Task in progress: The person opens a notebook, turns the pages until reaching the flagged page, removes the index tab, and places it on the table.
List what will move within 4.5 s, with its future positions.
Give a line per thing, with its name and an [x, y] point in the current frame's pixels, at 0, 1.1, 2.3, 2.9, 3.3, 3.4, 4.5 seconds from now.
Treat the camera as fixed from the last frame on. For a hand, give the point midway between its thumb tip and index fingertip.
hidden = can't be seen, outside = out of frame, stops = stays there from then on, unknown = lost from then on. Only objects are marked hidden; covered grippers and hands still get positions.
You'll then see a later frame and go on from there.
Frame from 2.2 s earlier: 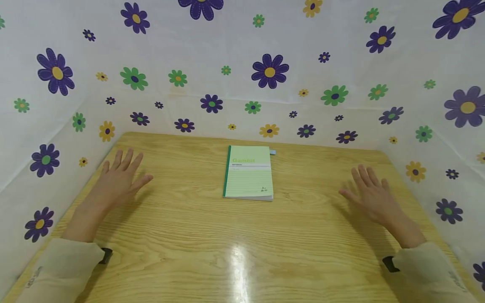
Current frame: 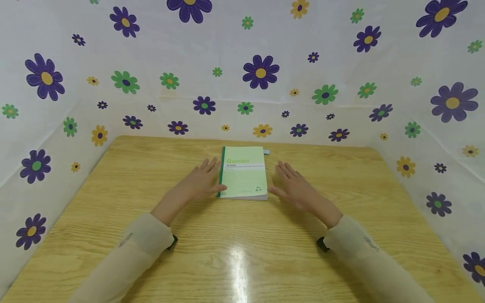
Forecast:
light green notebook: [243, 172] [243, 173] [245, 192] [245, 199] [246, 204] [246, 205] [248, 214]
left hand: [225, 173] [229, 178] [228, 199] [228, 207] [228, 213] [228, 214] [229, 224]
right hand: [273, 176] [262, 183] [266, 205] [268, 212] [269, 218] [268, 218] [271, 231]

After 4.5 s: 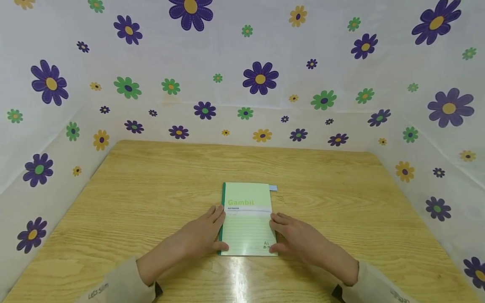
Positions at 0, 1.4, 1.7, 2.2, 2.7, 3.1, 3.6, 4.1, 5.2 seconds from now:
light green notebook: [248, 218] [248, 217] [248, 217] [248, 216] [248, 216] [247, 217] [246, 218] [244, 217] [228, 215]
left hand: [228, 228] [229, 227] [229, 225] [236, 205] [249, 191] [252, 185] [250, 185] [232, 183] [191, 194]
right hand: [271, 235] [271, 220] [269, 216] [269, 206] [263, 198] [255, 194] [249, 193] [260, 201] [261, 223]

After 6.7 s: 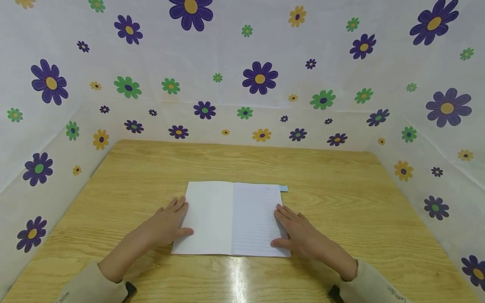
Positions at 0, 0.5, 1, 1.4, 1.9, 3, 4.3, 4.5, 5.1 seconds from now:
right hand: [273, 225] [275, 224] [274, 224] [275, 223] [274, 223] [273, 205] [252, 201] [248, 202] [243, 201]

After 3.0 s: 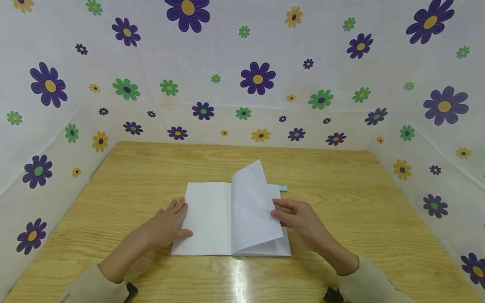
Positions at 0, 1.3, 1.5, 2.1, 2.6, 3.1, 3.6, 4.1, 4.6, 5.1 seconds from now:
left hand: [193, 216] [195, 209] [196, 217] [200, 204] [225, 182] [233, 182] [224, 189] [206, 205] [202, 211] [204, 217]
right hand: [272, 205] [250, 201] [246, 202] [242, 201] [239, 202] [234, 204] [239, 204] [260, 212] [268, 220] [271, 226]

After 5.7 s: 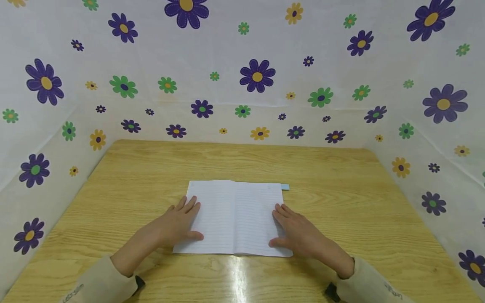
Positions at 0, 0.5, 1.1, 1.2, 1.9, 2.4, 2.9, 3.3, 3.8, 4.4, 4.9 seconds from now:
right hand: [273, 225] [275, 224] [276, 223] [276, 224] [275, 226] [275, 222] [277, 205] [275, 207] [272, 201] [259, 202] [253, 198]

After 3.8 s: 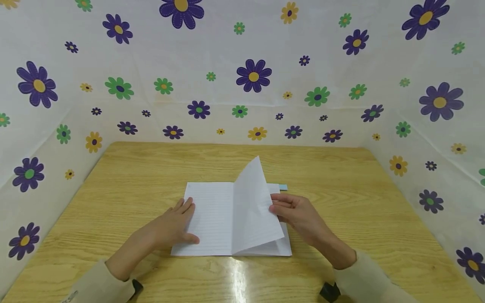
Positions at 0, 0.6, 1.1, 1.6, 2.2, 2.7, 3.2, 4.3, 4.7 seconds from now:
left hand: [200, 220] [205, 209] [221, 190] [235, 183] [241, 181] [236, 188] [217, 194] [206, 215] [205, 219]
right hand: [271, 201] [257, 202] [251, 199] [246, 200] [240, 201] [239, 202] [257, 207] [255, 222] [262, 225]

